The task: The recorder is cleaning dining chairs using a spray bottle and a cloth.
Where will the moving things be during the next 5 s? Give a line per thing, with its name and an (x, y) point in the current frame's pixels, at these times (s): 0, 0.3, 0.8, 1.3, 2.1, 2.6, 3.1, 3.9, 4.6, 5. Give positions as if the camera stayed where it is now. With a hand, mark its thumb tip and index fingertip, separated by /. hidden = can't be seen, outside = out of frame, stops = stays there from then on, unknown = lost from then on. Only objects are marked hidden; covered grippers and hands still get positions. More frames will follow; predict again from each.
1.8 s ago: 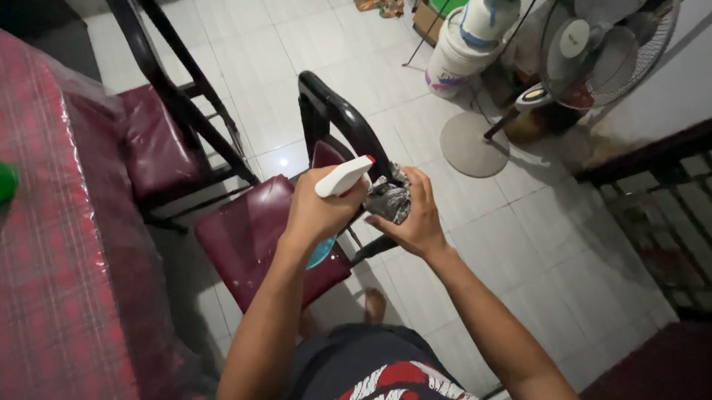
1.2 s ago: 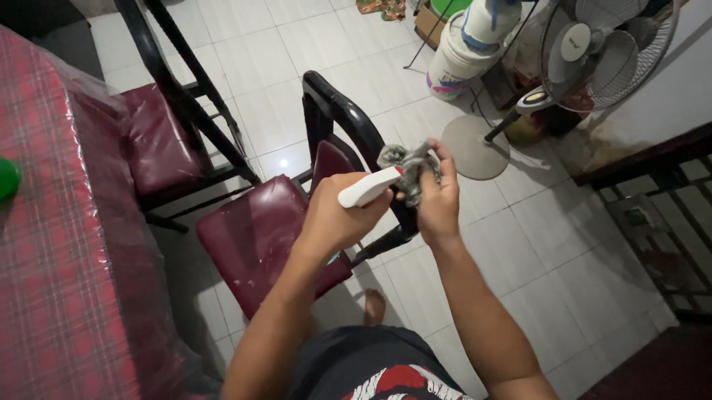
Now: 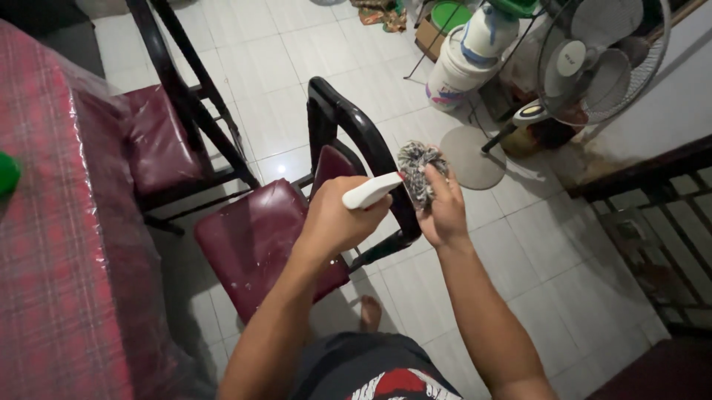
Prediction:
spray bottle with white head and red nozzle: (356, 207) (353, 200) (357, 192) (371, 190) (363, 189) (298, 215) (288, 219) (300, 225) (317, 229) (318, 231)
gray mottled cleaning cloth: (422, 171) (417, 178) (432, 169) (436, 173) (432, 173) (378, 178) (362, 171) (339, 125) (359, 186) (362, 190)
left hand: (389, 197)/(379, 198) (392, 196)/(385, 198) (396, 193)/(393, 189) (413, 191)/(403, 187) (398, 190)/(392, 185) (328, 197)/(324, 193) (318, 199)/(315, 196) (328, 202)/(326, 198) (345, 203)/(339, 196) (343, 206)/(337, 200)
right hand: (431, 167)/(428, 147) (443, 159)/(409, 153) (455, 157)/(427, 147) (457, 161)/(431, 147) (454, 163)/(424, 151) (371, 197)/(379, 164) (373, 201)/(362, 178) (345, 152)/(338, 137) (370, 211)/(354, 201) (376, 215)/(359, 200)

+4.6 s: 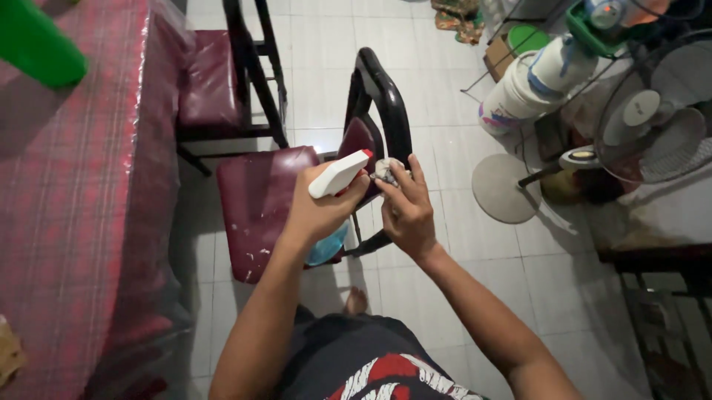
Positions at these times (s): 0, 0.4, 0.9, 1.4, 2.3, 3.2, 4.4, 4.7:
spray bottle with white head and red nozzle: (333, 198) (333, 200) (311, 170) (336, 151) (352, 183) (384, 215) (424, 245) (412, 238)
gray mottled cleaning cloth: (386, 172) (387, 177) (372, 107) (376, 172) (381, 123) (404, 171) (435, 237) (435, 213)
left hand: (366, 181)/(363, 173) (364, 184)/(360, 176) (337, 157)/(330, 141) (355, 150)/(336, 125) (370, 167)/(346, 161) (397, 199)/(376, 198) (433, 227)/(417, 223) (429, 225)/(406, 223)
right hand: (389, 200)/(377, 184) (393, 204)/(381, 185) (368, 135)/(367, 114) (371, 208)/(373, 171) (379, 143)/(387, 105) (409, 187)/(407, 153) (440, 263)/(428, 238) (441, 237)/(425, 211)

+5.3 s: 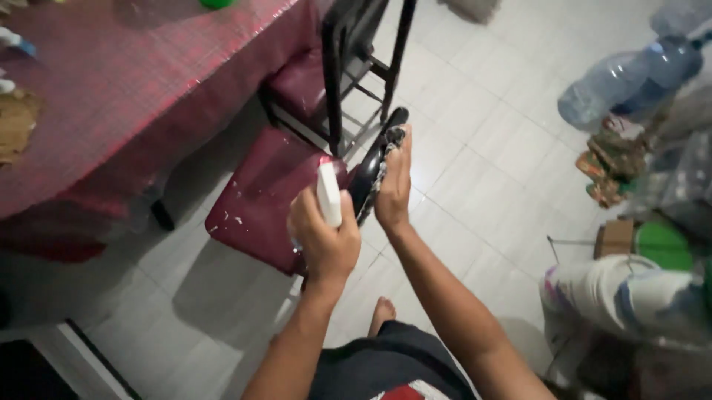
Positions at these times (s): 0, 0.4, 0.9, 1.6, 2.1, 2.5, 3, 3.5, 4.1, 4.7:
spray bottle with white head and red nozzle: (323, 202) (329, 213) (325, 213) (328, 218) (328, 218) (345, 198) (341, 197) (340, 193) (351, 185) (350, 187)
gray mottled cleaning cloth: (388, 150) (377, 156) (367, 190) (396, 157) (389, 160) (371, 188) (379, 178) (401, 136) (383, 164) (378, 177)
left hand: (348, 196)/(324, 187) (355, 206)/(333, 198) (350, 206)/(327, 205) (347, 207)/(326, 202) (347, 208)/(326, 202) (369, 184)/(350, 183) (367, 183)/(346, 183) (364, 180)/(345, 180) (374, 174)/(353, 177) (371, 174)/(352, 180)
right hand: (397, 153)/(404, 126) (387, 144)/(375, 147) (373, 192)/(363, 181) (406, 136)/(396, 141) (390, 145)/(386, 153) (378, 184)/(366, 178) (390, 179)/(391, 152) (410, 139)/(395, 137) (398, 157)/(383, 153) (390, 173)/(376, 162)

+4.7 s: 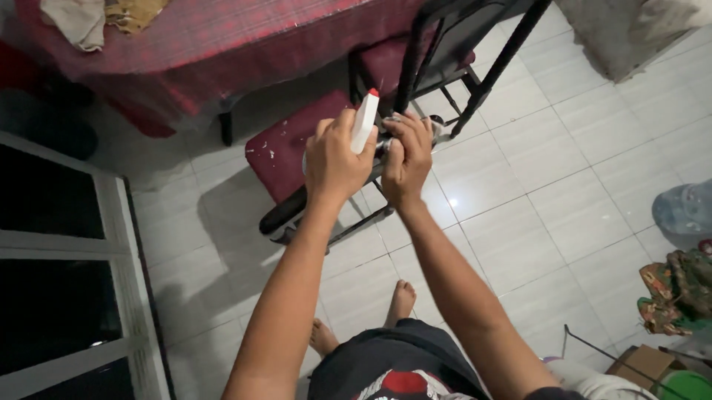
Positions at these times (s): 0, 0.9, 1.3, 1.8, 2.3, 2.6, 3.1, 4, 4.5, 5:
spray bottle with white head and red nozzle: (353, 133) (360, 132) (361, 127) (363, 128) (362, 128) (332, 119) (291, 161) (277, 164) stops
gray mottled cleaning cloth: (386, 138) (414, 136) (404, 135) (400, 133) (402, 134) (395, 126) (381, 138) hidden hidden (410, 114)
left hand: (376, 128)/(358, 128) (378, 130)/(362, 125) (377, 124)/(364, 117) (378, 121)/(364, 118) (376, 126)/(363, 121) (354, 119)/(338, 116) (311, 154)/(296, 155) (281, 154)/(277, 152) (283, 155)/(275, 154) (275, 156)/(272, 149)
right hand: (399, 139)/(391, 124) (418, 122)/(417, 134) (416, 131)/(408, 122) (400, 113)/(404, 124) (399, 115)/(408, 129) (397, 111)/(396, 123) (382, 122)/(384, 136) (329, 165)/(343, 170) (369, 153)/(367, 150) (395, 147)/(392, 125)

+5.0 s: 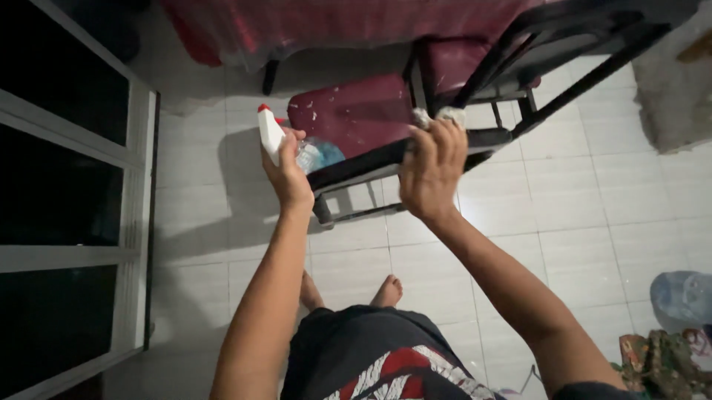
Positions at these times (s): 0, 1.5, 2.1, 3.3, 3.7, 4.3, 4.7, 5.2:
spray bottle with white head and red nozzle: (288, 143) (266, 176) (265, 190) (286, 191) (273, 193) (245, 179) stops
gray mottled cleaning cloth: (437, 119) (308, 205) (312, 220) (302, 236) (317, 223) (296, 218) (302, 224) (291, 242)
left hand: (287, 136)/(285, 127) (280, 186)/(280, 178) (280, 198)/(280, 189) (300, 202)/(301, 183) (293, 203)/(278, 173) (264, 180)/(253, 166) (268, 181)/(257, 171) (269, 180)/(259, 171)
right hand: (414, 150)/(415, 127) (292, 217)/(309, 200) (306, 226)/(294, 212) (293, 241)/(294, 235) (313, 227)/(309, 219) (315, 216)/(289, 200) (308, 225)/(287, 220) (277, 246)/(265, 261)

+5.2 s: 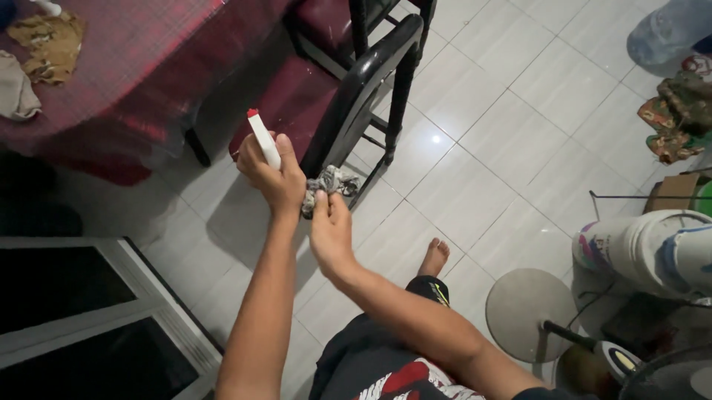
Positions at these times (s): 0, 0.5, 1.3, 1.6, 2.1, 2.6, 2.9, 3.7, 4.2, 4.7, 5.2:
spray bottle with white head and red nozzle: (266, 144) (269, 143) (271, 145) (267, 144) (275, 140) (288, 121) (290, 120) (289, 123) (284, 124) (292, 112) (293, 111)
gray mottled cleaning cloth: (329, 186) (361, 117) (371, 94) (354, 126) (385, 84) (354, 127) (343, 157) (408, 73) (417, 60) (459, 37) (405, 22)
left hand: (284, 138)/(270, 136) (289, 139)/(274, 134) (289, 137)/(274, 133) (286, 138)/(274, 133) (296, 136)/(272, 125) (308, 116)/(289, 110) (310, 116)/(290, 111) (310, 118)/(292, 112) (305, 119)/(287, 111) (309, 105)/(292, 104) (311, 103)/(296, 103)
right hand: (320, 194)/(318, 212) (362, 122)/(348, 119) (377, 100)/(364, 96) (352, 134)/(339, 136) (392, 74)/(382, 63) (346, 133)/(339, 125) (325, 169)/(321, 161) (393, 76)/(380, 73) (407, 54)/(398, 54) (448, 43)/(449, 37) (408, 29)/(400, 20)

